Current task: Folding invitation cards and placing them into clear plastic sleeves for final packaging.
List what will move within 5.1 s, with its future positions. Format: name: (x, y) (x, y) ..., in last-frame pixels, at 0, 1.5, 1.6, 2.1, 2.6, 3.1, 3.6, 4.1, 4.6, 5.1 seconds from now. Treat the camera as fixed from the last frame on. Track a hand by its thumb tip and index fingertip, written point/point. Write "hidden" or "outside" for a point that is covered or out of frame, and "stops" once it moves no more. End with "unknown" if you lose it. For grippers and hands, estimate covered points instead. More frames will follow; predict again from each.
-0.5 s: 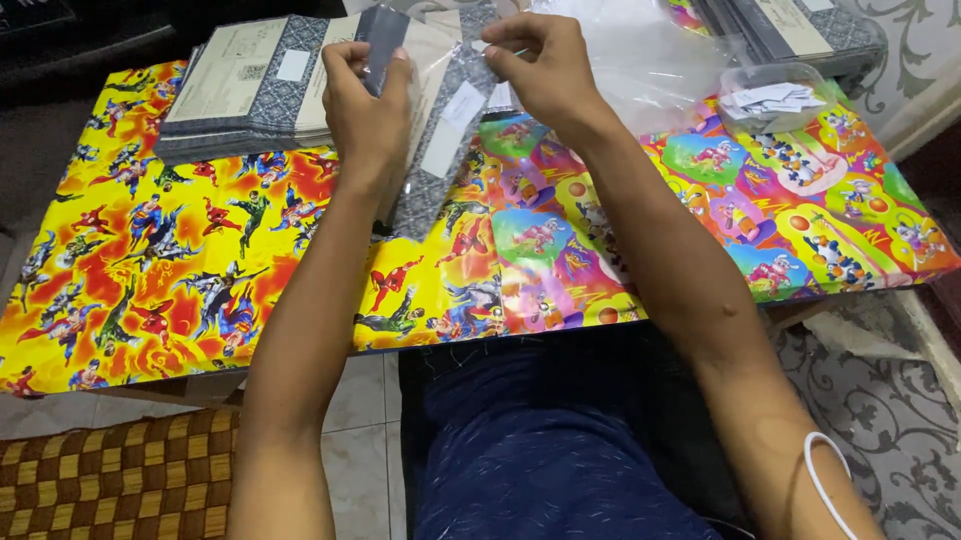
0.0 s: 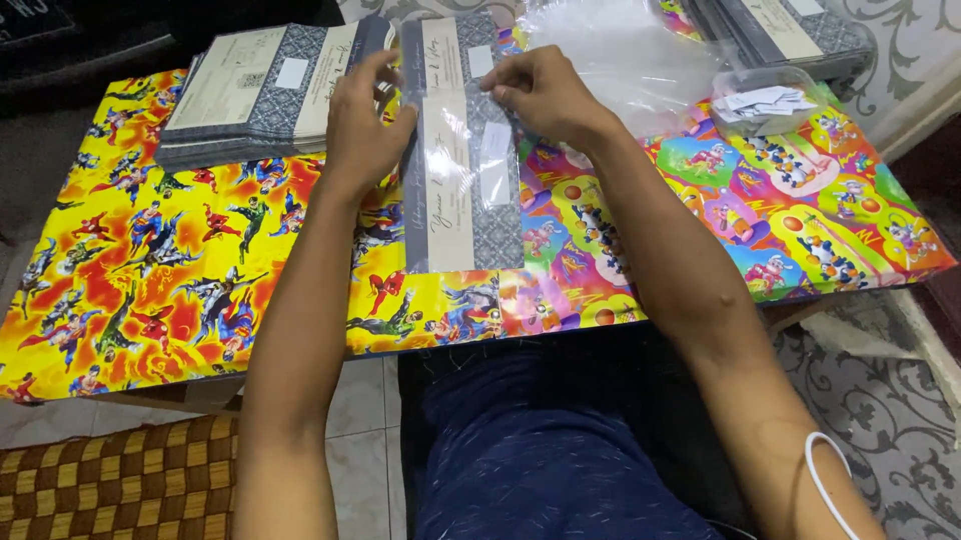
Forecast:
folded invitation card in clear plastic sleeve: (463, 195) (478, 216) (477, 212) (475, 211) (476, 213) (474, 216) (478, 216) (477, 213) (470, 212) (469, 211)
left hand: (411, 105)/(400, 59) (420, 181)/(422, 157) (421, 170)/(425, 151) (421, 150)/(416, 145) (432, 151)/(423, 134) (438, 158)/(409, 141) (439, 167)/(425, 136) (419, 151)/(420, 132) (419, 159)/(421, 137) (419, 159)/(420, 143)
right hand: (494, 88)/(480, 89) (500, 133)/(487, 136) (497, 133)/(485, 132) (498, 130)/(484, 133) (496, 130)/(483, 131) (493, 133)/(476, 133) (490, 141)/(470, 136) (488, 127)/(474, 133) stops

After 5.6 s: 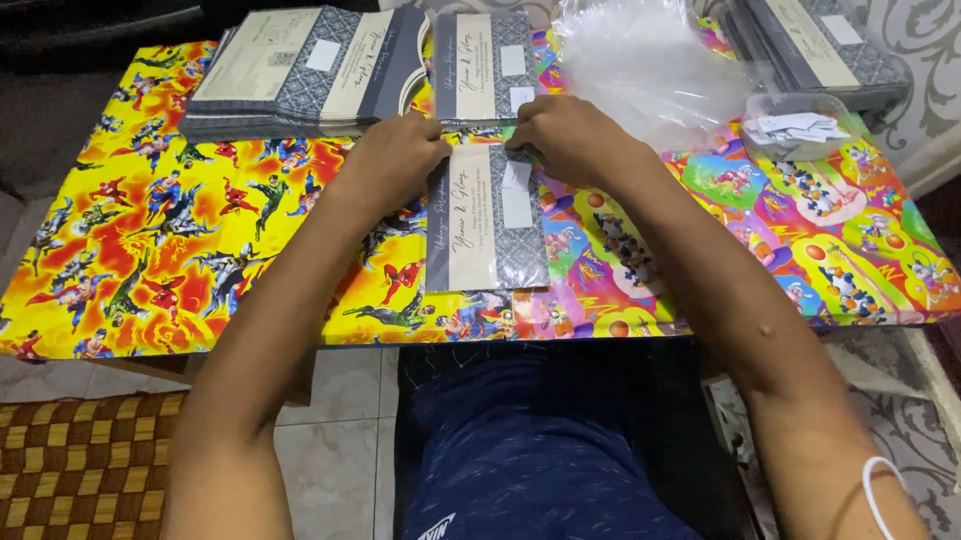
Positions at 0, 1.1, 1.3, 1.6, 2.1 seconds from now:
left hand: (434, 160)/(445, 147) (418, 172)/(436, 157) stops
right hand: (535, 151)/(505, 143) (475, 126)/(489, 115) (441, 142)/(457, 132) (435, 147)/(445, 136) (438, 150)/(453, 141)

